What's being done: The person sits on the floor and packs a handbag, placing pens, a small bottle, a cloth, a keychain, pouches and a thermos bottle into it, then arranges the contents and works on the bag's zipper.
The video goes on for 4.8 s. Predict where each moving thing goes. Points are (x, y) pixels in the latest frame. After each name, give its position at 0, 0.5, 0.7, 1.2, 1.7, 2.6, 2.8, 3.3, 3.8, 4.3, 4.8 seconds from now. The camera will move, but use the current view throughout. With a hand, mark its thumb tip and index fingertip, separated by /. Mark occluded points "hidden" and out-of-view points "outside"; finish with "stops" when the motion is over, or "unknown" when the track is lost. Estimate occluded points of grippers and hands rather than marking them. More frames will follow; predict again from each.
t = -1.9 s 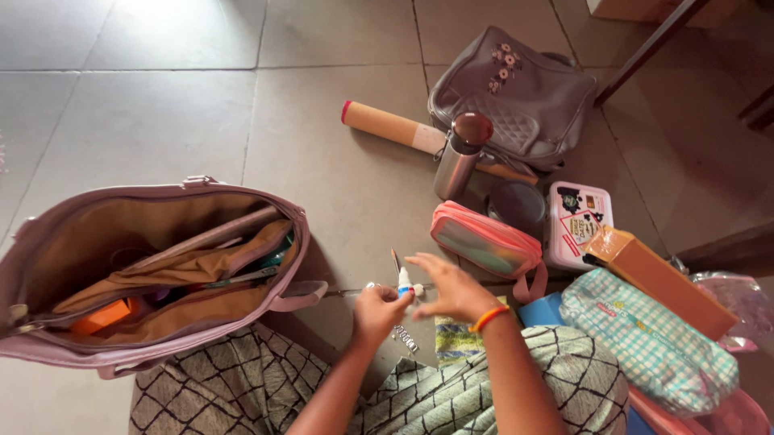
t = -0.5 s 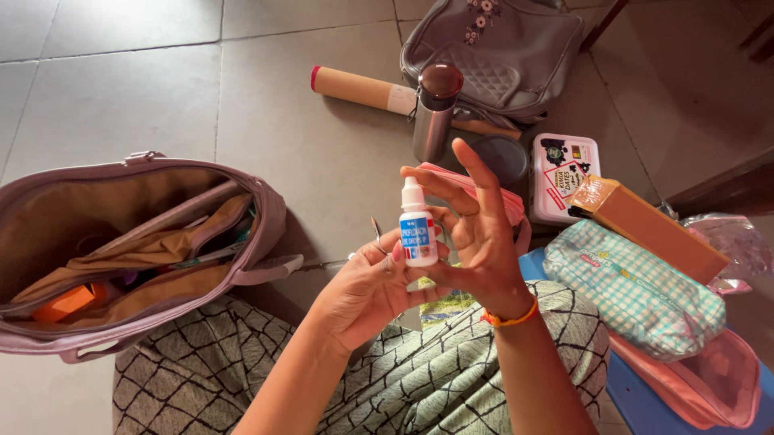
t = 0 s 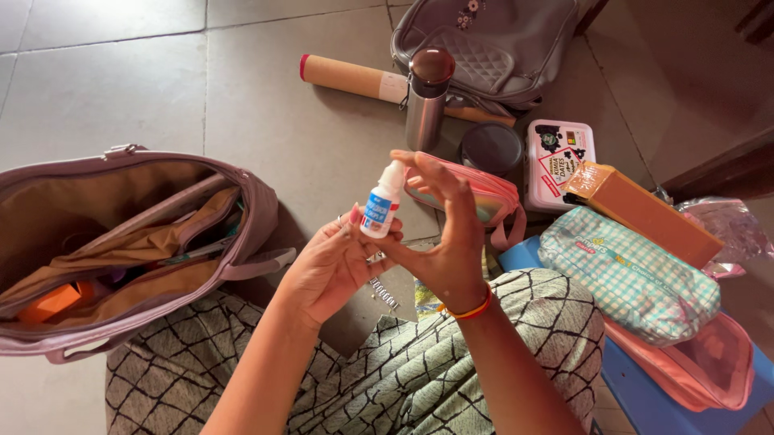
small white dropper bottle with blue label: (382, 203) (375, 217) (362, 214) (240, 226) (144, 304) (193, 234) (161, 222) (163, 196) (203, 242) hidden hidden
mauve handbag with brown lining: (121, 251) (121, 251) (121, 251) (121, 251) (121, 251) (138, 241) (115, 240) (105, 247) (92, 252) stops
left hand: (350, 213)/(384, 212) (350, 227)/(373, 226) (345, 228)/(367, 220) (256, 252)/(211, 170) (153, 344)/(127, 283) (177, 216)/(177, 214) (144, 195)/(141, 191) (170, 251)/(171, 242) (132, 204)/(133, 192) (142, 262)/(159, 242) (186, 276)/(188, 262)
right hand: (368, 229)/(420, 151) (368, 249)/(406, 152) (366, 252)/(392, 154) (350, 255)/(361, 168) (237, 284)/(219, 225) (212, 242)/(217, 222) (180, 230)/(180, 219) (185, 200)/(180, 186) (218, 240)/(222, 243) (194, 276)/(184, 266) (363, 224)/(366, 202)

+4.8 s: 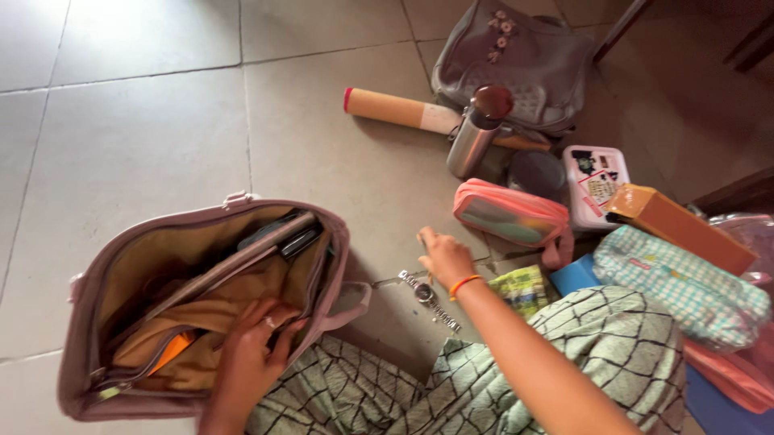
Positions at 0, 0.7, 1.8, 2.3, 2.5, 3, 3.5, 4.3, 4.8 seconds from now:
mauve handbag with brown lining: (206, 308) (217, 304) (233, 295) (197, 308) (183, 314) (209, 303) stops
short thin pencil: (423, 244) (472, 204) (378, 216) hidden hidden hidden hidden hidden hidden
pink zip pouch with clear sides: (512, 216) (512, 216) (512, 216) (512, 216) (512, 216) (513, 220) (458, 229) (534, 238) (534, 238)
yellow-green striped cloth: (522, 291) (522, 291) (522, 291) (522, 291) (522, 291) (522, 291) (522, 291) (440, 325) (487, 288)
left hand: (294, 324)/(296, 310) (295, 323)/(291, 314) (293, 324)/(290, 316) (249, 304)/(244, 297) (283, 295)/(274, 290) (474, 313)/(484, 290) (446, 359)/(454, 338) (442, 376)/(422, 320) (411, 313)/(414, 286)
right hand: (424, 258)/(426, 236) (486, 209)/(485, 158) (379, 219)/(363, 208) (480, 266)/(474, 258) (527, 246)/(522, 238) (541, 240)/(552, 218) (478, 239)/(485, 237) (504, 331)/(477, 323) (527, 243)/(524, 257)

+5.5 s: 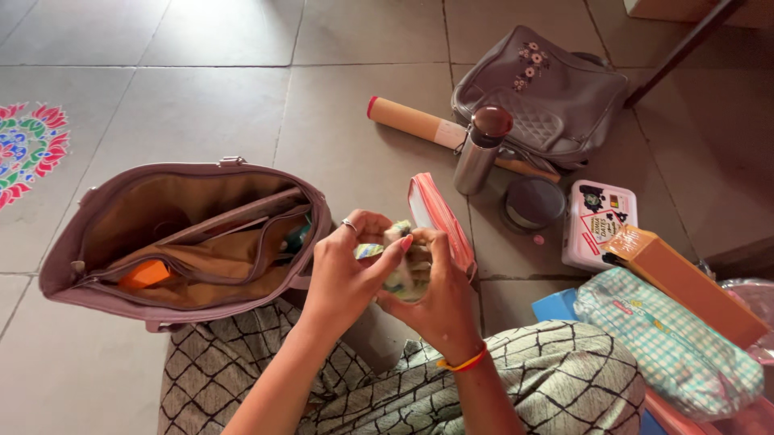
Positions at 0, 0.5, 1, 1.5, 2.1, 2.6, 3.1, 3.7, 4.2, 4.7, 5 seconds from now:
yellow-green striped cloth: (403, 256) (449, 300) (475, 244) (444, 308) (453, 288) (450, 302) (459, 274) (475, 255) (460, 254) (472, 240) (472, 268)
left hand: (401, 242)/(390, 227) (384, 286)/(387, 270) (357, 207)/(364, 198) (353, 258)/(355, 256) (381, 257)/(390, 257) (371, 242)/(389, 262) (369, 259)/(380, 258) (366, 218)/(373, 217) (337, 211)/(343, 212) (356, 205)/(359, 207) (358, 206)/(366, 206)
right hand: (377, 288)/(411, 239) (480, 257)/(471, 249) (600, 261)/(592, 235) (572, 256)/(564, 256) (537, 263)/(528, 247) (524, 244)/(516, 233) (538, 255)/(527, 250) (587, 249)/(576, 241) (585, 260)/(578, 265) (588, 262)/(586, 254) (591, 252)/(574, 239)

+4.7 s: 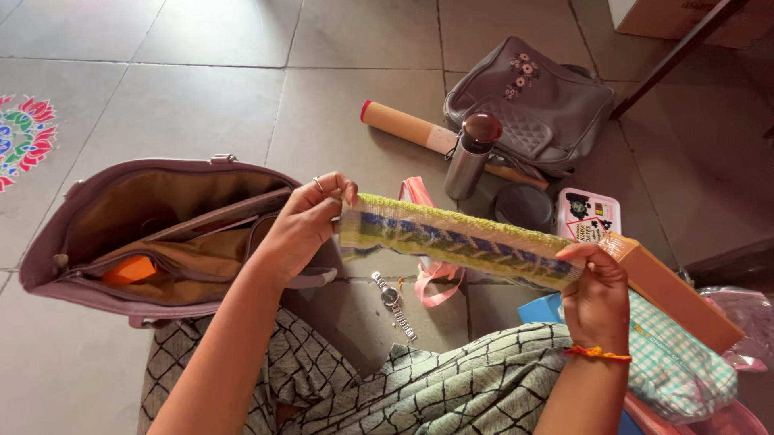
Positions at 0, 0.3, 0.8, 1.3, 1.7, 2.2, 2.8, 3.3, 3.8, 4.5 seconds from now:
yellow-green striped cloth: (457, 242) (457, 269) (462, 259) (442, 242) (445, 246) (455, 272) (450, 277) (450, 257) (414, 292) (457, 303)
left hand: (345, 202)/(348, 204) (348, 203)/(355, 203) (352, 216)/(364, 220) (354, 212)/(363, 210) (357, 228)/(369, 208) (348, 292)/(367, 288) (436, 253)/(455, 235) (414, 247)/(443, 233) (411, 253)/(427, 242) (441, 276)/(452, 242)
right hand: (567, 265)/(565, 257) (570, 255)/(554, 243) (572, 250)/(561, 245) (546, 251)/(555, 243) (541, 241)/(544, 240) (532, 255)/(545, 232) (478, 259)/(507, 250) (473, 267)/(484, 250) (466, 273)/(472, 261) (456, 269)/(475, 247)

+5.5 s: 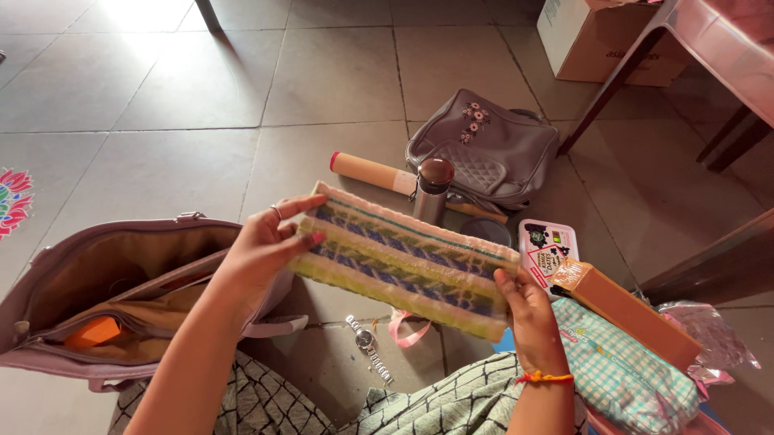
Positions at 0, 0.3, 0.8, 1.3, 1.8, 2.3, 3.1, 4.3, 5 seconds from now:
mauve handbag with brown lining: (139, 302) (139, 302) (139, 302) (139, 302) (139, 302) (139, 302) (139, 302) (136, 292) (213, 293)
yellow-green striped cloth: (405, 260) (400, 269) (411, 290) (417, 288) (419, 293) (418, 285) (375, 284) (251, 268) (157, 274)
left hand: (321, 236)/(324, 199) (323, 262)/(325, 216) (401, 291)/(392, 245) (418, 299)/(404, 248) (389, 274)/(369, 232) (392, 288)/(395, 279) (353, 298)/(350, 255) (83, 282)/(75, 264) (185, 324)/(177, 304)
right hand: (500, 274)/(490, 266) (488, 279)/(500, 252) (424, 284)/(421, 258) (420, 285)/(418, 256) (450, 282)/(448, 249) (462, 282)/(451, 268) (406, 309)/(402, 269) (269, 261)/(274, 249) (190, 286)/(202, 285)

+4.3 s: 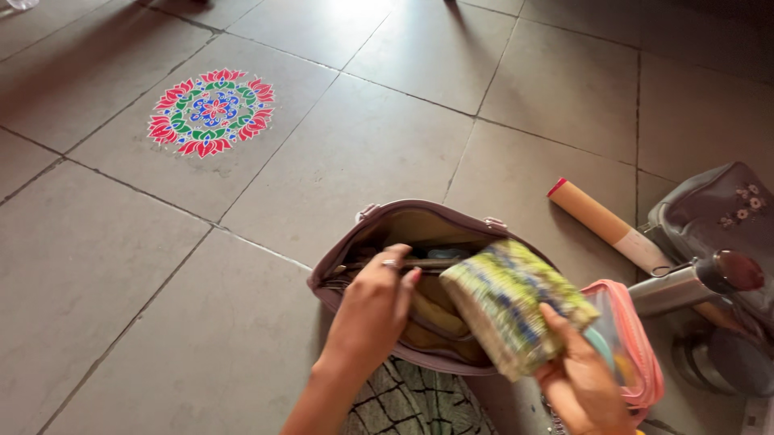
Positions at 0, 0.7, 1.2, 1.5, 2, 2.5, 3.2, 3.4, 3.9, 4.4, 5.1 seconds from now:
mauve handbag with brown lining: (429, 288) (440, 293) (416, 293) (406, 287) (407, 286) (394, 283) (427, 292) stops
yellow-green striped cloth: (518, 304) (406, 255) (390, 253) (398, 258) (372, 259) (396, 249) stops
silver metal wristwatch: (540, 402) (540, 402) (540, 402) (540, 402) (540, 402) (540, 402) (523, 384) (546, 382) (600, 375) (587, 366) (575, 380)
left hand: (416, 270)/(404, 244) (420, 317)/(412, 291) (413, 328)/(397, 292) (410, 325)/(401, 264) (406, 325)/(396, 274) (399, 322)/(390, 264) (485, 406)/(510, 391) (459, 386)/(488, 369) (629, 394)/(620, 346) (599, 349)/(610, 341) (574, 368)/(586, 354)
right hand: (551, 314)/(546, 297) (432, 282)/(439, 284) (384, 261)/(394, 259) (398, 256)/(400, 254) (381, 246)/(388, 253) (451, 332)/(442, 318) (520, 396)/(545, 381) (537, 384)/(543, 383) (607, 401)/(587, 377) (605, 404)/(579, 392) (578, 395)/(559, 384)

